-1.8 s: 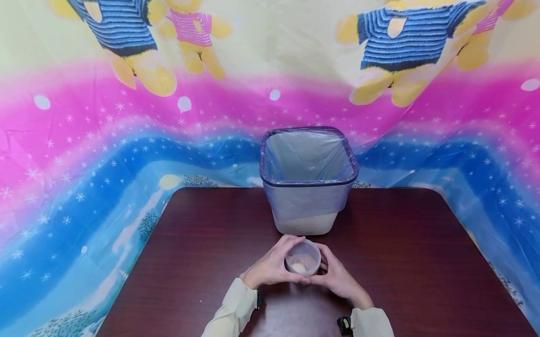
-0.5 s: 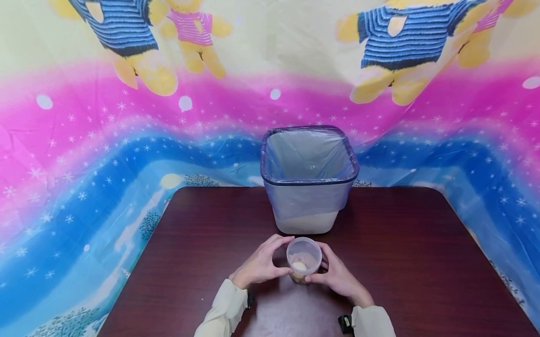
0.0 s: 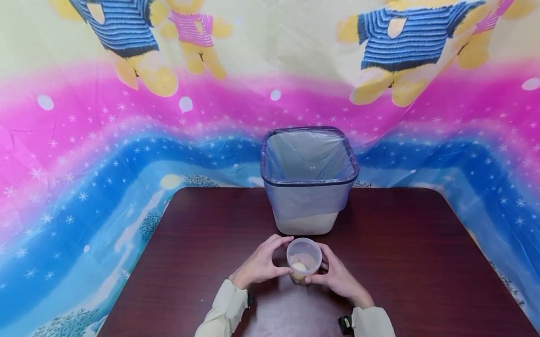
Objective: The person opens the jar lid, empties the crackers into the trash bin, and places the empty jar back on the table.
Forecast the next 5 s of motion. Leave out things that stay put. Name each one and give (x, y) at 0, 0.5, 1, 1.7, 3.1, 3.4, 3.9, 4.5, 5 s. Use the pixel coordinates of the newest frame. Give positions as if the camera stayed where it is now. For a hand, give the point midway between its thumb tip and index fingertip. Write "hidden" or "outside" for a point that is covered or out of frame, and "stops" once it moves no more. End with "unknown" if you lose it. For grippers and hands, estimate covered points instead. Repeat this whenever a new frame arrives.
left hand: (296, 256) (299, 257) (310, 258) (315, 259) (295, 256) (293, 255) (296, 255) (306, 257) (314, 259)

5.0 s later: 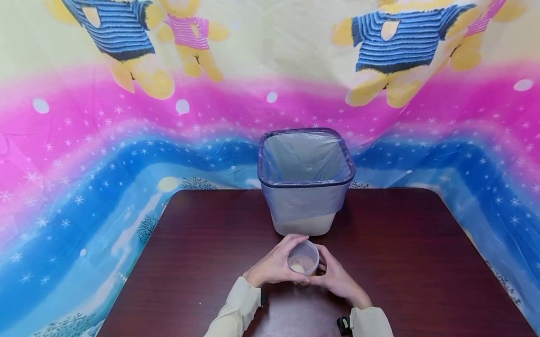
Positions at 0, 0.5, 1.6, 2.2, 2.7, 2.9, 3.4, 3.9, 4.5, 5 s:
left hand: (312, 260) (311, 261) (291, 256) (299, 257) (312, 260) stops

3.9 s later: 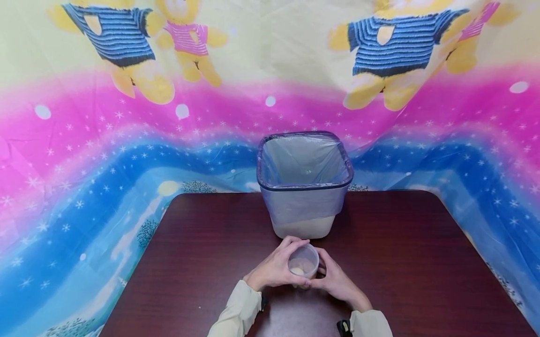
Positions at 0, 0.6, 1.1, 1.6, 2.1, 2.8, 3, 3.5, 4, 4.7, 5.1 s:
translucent round plastic lid: (303, 260) (302, 259) (301, 259) (299, 259) (293, 258) (279, 258) (275, 257) (264, 256) (256, 256) (244, 254) (241, 257)
left hand: (313, 263) (312, 262) (311, 261) (308, 261) (303, 261) (289, 259) (284, 258) (274, 256) (266, 256) (251, 251) (247, 253)

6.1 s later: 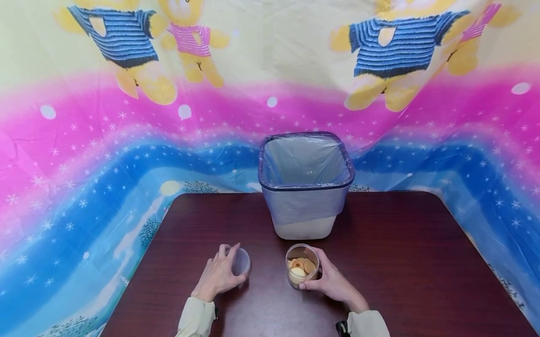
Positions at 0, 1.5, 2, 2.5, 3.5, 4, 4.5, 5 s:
left hand: (244, 259) (243, 266) (243, 267) (243, 266) (242, 238) (250, 214) (265, 194) (283, 182)

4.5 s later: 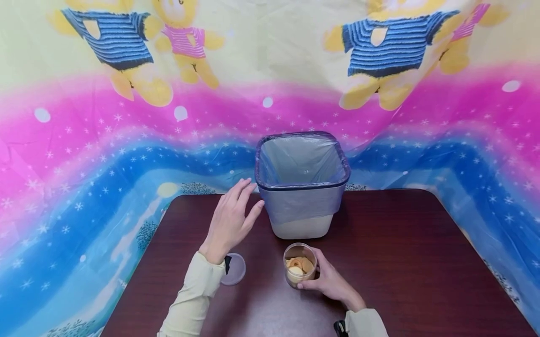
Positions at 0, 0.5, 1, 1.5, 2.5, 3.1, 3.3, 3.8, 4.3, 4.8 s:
clear jar of crackers: (300, 265) (299, 265) (299, 265) (299, 265) (300, 265) (299, 265) (299, 264) (304, 258) (311, 253) (320, 250)
left hand: (261, 194) (279, 181) (290, 169) (295, 168) unknown
right hand: (304, 266) (304, 267) (304, 270) (303, 270) (301, 270) (301, 269) (301, 268) (306, 261) (312, 256) (322, 251)

